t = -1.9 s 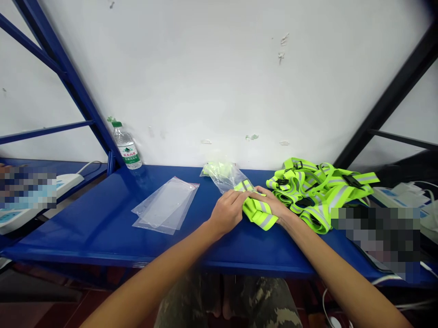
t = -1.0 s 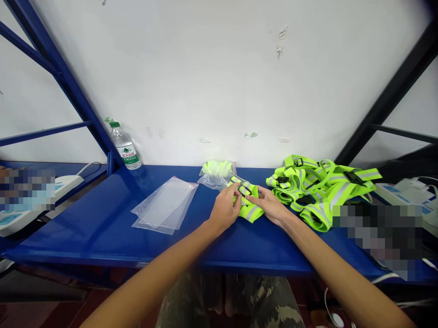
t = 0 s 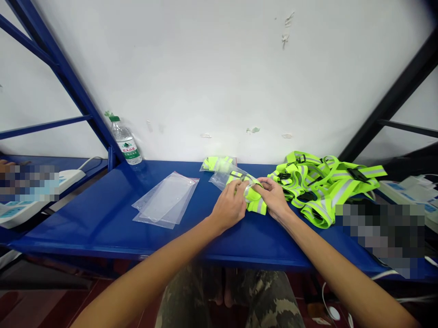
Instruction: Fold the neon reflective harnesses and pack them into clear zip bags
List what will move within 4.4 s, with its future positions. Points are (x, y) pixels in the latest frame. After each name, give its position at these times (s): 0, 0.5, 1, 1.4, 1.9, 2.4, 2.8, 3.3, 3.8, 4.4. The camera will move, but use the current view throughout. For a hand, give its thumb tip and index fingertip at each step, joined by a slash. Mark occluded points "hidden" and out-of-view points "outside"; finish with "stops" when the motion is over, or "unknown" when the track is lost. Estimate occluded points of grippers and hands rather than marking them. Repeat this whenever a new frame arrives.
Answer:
folded neon reflective harness: (249, 193) (248, 193) (236, 184) (233, 179) stops
left hand: (242, 200)/(249, 183) (261, 213)/(250, 181) (243, 198)/(245, 181) (234, 192)/(236, 178) (242, 196)/(239, 172) (238, 189)/(236, 170) (246, 195)/(243, 175) (237, 191)/(237, 174) (245, 196)/(245, 179) (247, 194)/(244, 178)
right hand: (250, 185)/(256, 182) (250, 185)/(257, 182) (248, 185)/(249, 183) (247, 193)/(249, 182) (249, 187)/(250, 187) (245, 189)/(246, 193) (251, 184)/(253, 187) stops

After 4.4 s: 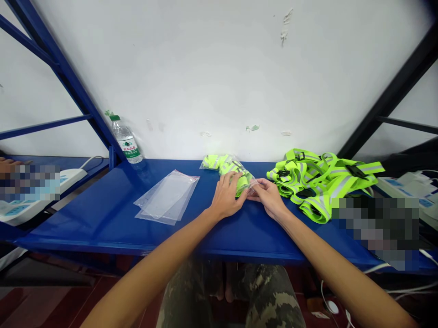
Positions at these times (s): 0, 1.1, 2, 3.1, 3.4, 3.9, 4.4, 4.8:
folded neon reflective harness: (235, 175) (236, 176) (235, 175) (245, 177) (244, 179) (243, 181) (238, 179) (239, 186)
clear zip bag: (237, 176) (238, 177) (237, 177) (247, 176) (244, 178) (244, 179) (239, 177) (240, 183)
left hand: (246, 191)/(243, 175) (244, 196)/(244, 176) (240, 192)/(242, 177) (240, 184)/(241, 185) (237, 161)/(234, 156) (237, 154)/(233, 160) (241, 151)/(237, 155) (247, 158)/(244, 160)
right hand: (249, 182)/(250, 183) (248, 190)/(253, 185) (250, 183)/(256, 190) (264, 177)/(264, 172) (262, 167)/(261, 166) (260, 160)/(261, 164) (254, 162)/(252, 163) (253, 165)/(252, 166)

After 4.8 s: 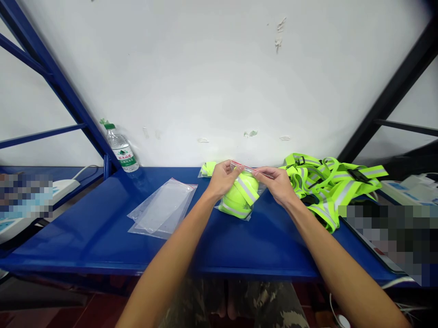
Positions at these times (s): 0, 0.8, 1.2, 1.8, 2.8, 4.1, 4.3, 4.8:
folded neon reflective harness: (240, 195) (242, 199) (244, 209) (233, 202) (236, 202) (235, 188) (233, 175) (217, 162)
clear zip bag: (240, 192) (243, 197) (245, 206) (235, 199) (238, 201) (239, 190) (236, 177) (219, 163)
left hand: (247, 166)/(244, 167) (247, 167)/(244, 172) (252, 177)/(251, 179) (237, 171)/(237, 175) (239, 170)/(233, 174) (230, 201)/(244, 182) (227, 182)/(238, 165) (228, 173)/(222, 157)
right hand: (253, 173)/(252, 173) (252, 176)/(252, 179) (251, 180)/(257, 188) (254, 184)/(262, 192) (247, 186)/(254, 192) (252, 184)/(253, 178) (258, 177)/(256, 175) (251, 184)/(251, 182)

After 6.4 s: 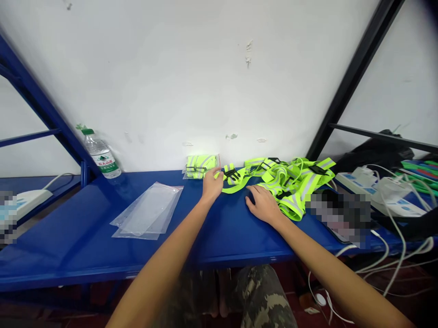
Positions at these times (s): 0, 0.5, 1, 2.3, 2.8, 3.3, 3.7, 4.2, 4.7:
loose neon harness with black buckles: (252, 173) (230, 180) (228, 179) (225, 167) (216, 161) (219, 167) (222, 169) (228, 152) (236, 169)
left hand: (224, 174)/(224, 168) (210, 182)/(206, 180) (209, 191)/(211, 180) (184, 153)/(183, 141) (127, 124)/(138, 125) (168, 112)/(164, 110) (175, 93)/(184, 110) (167, 86)/(173, 102) (175, 133)/(180, 140)
right hand: (248, 197)/(246, 187) (248, 187)/(247, 180) (244, 169)/(242, 164) (264, 121)/(270, 110) (273, 136)/(274, 123) (266, 129)/(263, 124) (247, 163)/(248, 159) (240, 152)/(237, 147) unknown

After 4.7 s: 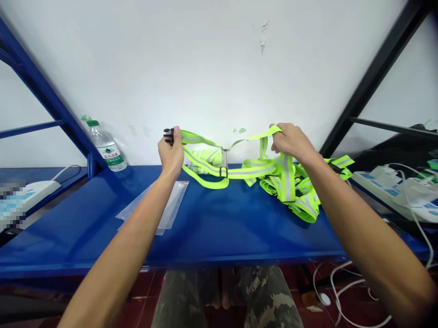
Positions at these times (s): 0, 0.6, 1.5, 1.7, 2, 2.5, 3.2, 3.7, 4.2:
loose neon harness with black buckles: (246, 164) (238, 194) (251, 185) (251, 185) (243, 162) (225, 165) (223, 178) (227, 176) (252, 154)
left hand: (181, 124)/(185, 133) (238, 178)/(241, 171) (215, 146)/(204, 143) (251, 150)/(241, 144) (222, 139)/(222, 131) (226, 110)/(227, 107) (190, 124)/(192, 132) (191, 97)/(200, 112) (209, 147)/(202, 141)

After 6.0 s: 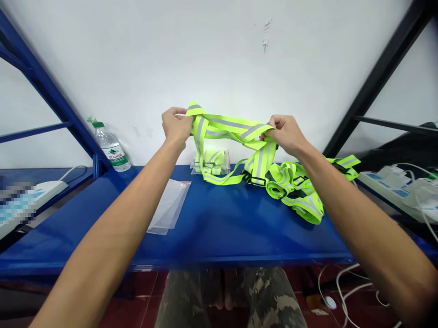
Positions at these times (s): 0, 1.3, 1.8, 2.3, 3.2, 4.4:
loose neon harness with black buckles: (236, 141) (239, 166) (231, 180) (219, 181) (229, 178) (252, 168)
right hand: (260, 137)/(269, 133) (291, 110)/(298, 108) (256, 156)/(254, 149) unknown

